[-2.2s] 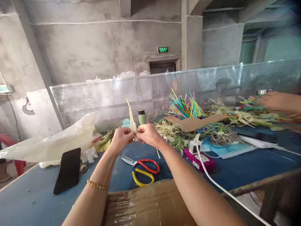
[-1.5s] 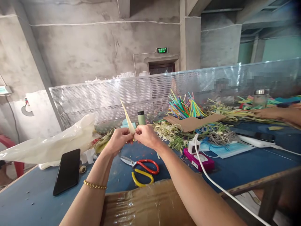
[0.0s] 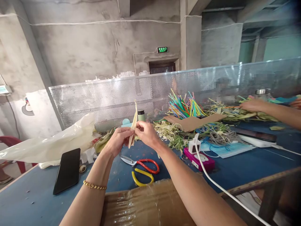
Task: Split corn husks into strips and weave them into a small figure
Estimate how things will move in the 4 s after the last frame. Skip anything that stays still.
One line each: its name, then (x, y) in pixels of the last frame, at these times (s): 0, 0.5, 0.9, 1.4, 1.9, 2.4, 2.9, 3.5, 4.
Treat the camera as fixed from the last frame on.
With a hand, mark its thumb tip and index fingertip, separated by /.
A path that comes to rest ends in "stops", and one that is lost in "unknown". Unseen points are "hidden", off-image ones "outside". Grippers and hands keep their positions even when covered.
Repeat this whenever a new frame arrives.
narrow pale corn husk: (134, 126) (114, 135) (131, 130) (136, 130) (141, 128) (150, 122) (137, 128) (144, 126) (147, 131)
thin pale husk strip: hidden (153, 122) (146, 124) (144, 149) stops
left hand: (135, 132)/(131, 139) (112, 135)/(109, 147) (136, 132)/(135, 136) (140, 135)/(139, 140) (141, 138)/(142, 142) (139, 143)/(145, 143) (138, 137)/(140, 140) (142, 138)/(141, 141) (143, 142)/(142, 145)
right hand: (135, 130)/(134, 132) (151, 130)/(151, 131) (143, 125)/(145, 130) (140, 133)/(145, 138) (139, 127)/(143, 132) (148, 119)/(149, 123) (135, 128)/(139, 133) (145, 119)/(144, 121) (157, 111)/(156, 113)

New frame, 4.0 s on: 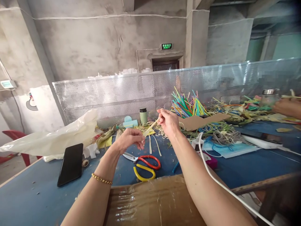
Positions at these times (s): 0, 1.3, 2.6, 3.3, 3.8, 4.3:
narrow pale corn husk: (150, 128) (146, 127) (161, 144) (155, 113) hidden hidden
layered corn husk bundle: (118, 135) (118, 135) (118, 135) (118, 135) (120, 137) (115, 123)
left hand: (146, 139)/(145, 142) (144, 141)/(144, 141) (138, 148)/(138, 151) (141, 154)/(140, 155) (120, 142)/(117, 143) (112, 131)/(110, 126)
right hand: (160, 108)/(159, 111) (145, 122)/(149, 126) (158, 144)/(160, 145) (155, 119)/(156, 119) (136, 137)/(136, 141) (138, 134)/(138, 139)

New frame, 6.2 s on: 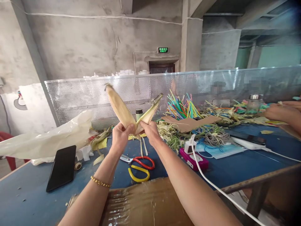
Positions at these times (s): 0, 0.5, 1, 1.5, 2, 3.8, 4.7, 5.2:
layered corn husk bundle: (122, 112) (109, 119) (94, 124) (89, 141) (88, 145) stops
greenish corn husk leaf: (150, 112) (159, 117) (170, 117) (146, 124) (136, 118) (133, 134) (126, 128) (114, 128)
broad cream corn husk leaf: hidden (137, 109) (156, 147) stops
left hand: (134, 126)/(132, 125) (129, 123)/(125, 121) (112, 125)/(109, 124) (115, 129)/(110, 132) (127, 126)/(125, 133) (122, 142)/(123, 145) (111, 133)/(110, 137) unknown
right hand: (139, 122)/(138, 124) (146, 122)/(148, 122) (159, 118)/(161, 117) (140, 128)/(144, 128) (131, 133)/(133, 134) (160, 113)/(160, 119) (148, 105)/(149, 120) (129, 104)/(130, 123)

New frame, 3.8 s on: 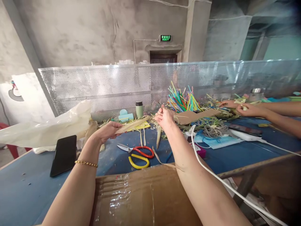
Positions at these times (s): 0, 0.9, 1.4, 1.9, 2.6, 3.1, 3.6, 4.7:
greenish corn husk leaf: (134, 125) (127, 118) (116, 116) (109, 124) (103, 126) hidden hidden hidden
broad cream corn husk leaf: (159, 136) (159, 136) (159, 136) (159, 136) (159, 136) (157, 139) (137, 139) (117, 117)
curved tan husk scrap: (161, 161) (161, 161) (161, 161) (161, 161) (161, 161) (161, 161) (161, 161) (157, 154)
left hand: (123, 132)/(124, 135) (111, 124)/(111, 127) unknown
right hand: (161, 104)/(162, 110) (150, 93)/(151, 109) (131, 91)/(131, 112) (161, 100)/(158, 106) (155, 132)/(158, 129) (160, 136)/(158, 133) (141, 131)/(146, 132) (149, 143)/(150, 137)

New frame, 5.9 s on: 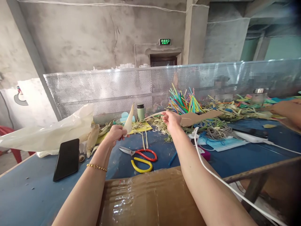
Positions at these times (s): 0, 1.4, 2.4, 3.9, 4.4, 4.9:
red and yellow scissors: (139, 158) (139, 158) (139, 158) (124, 140) stops
broad cream corn husk leaf: (128, 122) (133, 119) (131, 122) hidden (89, 118) (92, 117)
left hand: (128, 133)/(126, 133) (135, 124)/(134, 128) (138, 133)/(135, 132) unknown
right hand: (166, 111)/(167, 112) (136, 125)/(140, 129) (136, 127)/(138, 132) (111, 134)/(119, 135) stops

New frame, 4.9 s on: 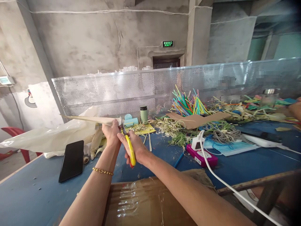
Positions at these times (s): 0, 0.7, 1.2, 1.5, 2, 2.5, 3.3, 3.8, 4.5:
red and yellow scissors: (128, 141) (127, 165) (128, 168) stops
thin pale husk strip: (145, 140) (145, 140) (141, 144) (139, 147) stops
broad cream corn husk leaf: (95, 119) (84, 121) (100, 118) (107, 117) (126, 119) (124, 112) (131, 124) (127, 114) (127, 127)
left hand: (117, 120)/(115, 120) (106, 120)/(104, 121) (118, 120)/(115, 122) (125, 123)/(122, 125) (138, 130)/(135, 131) (133, 120)/(131, 127) (135, 127)/(131, 130) (135, 128)/(132, 131) (134, 132)/(132, 132)
right hand: (116, 135)/(123, 139) (123, 163)/(128, 161) unknown

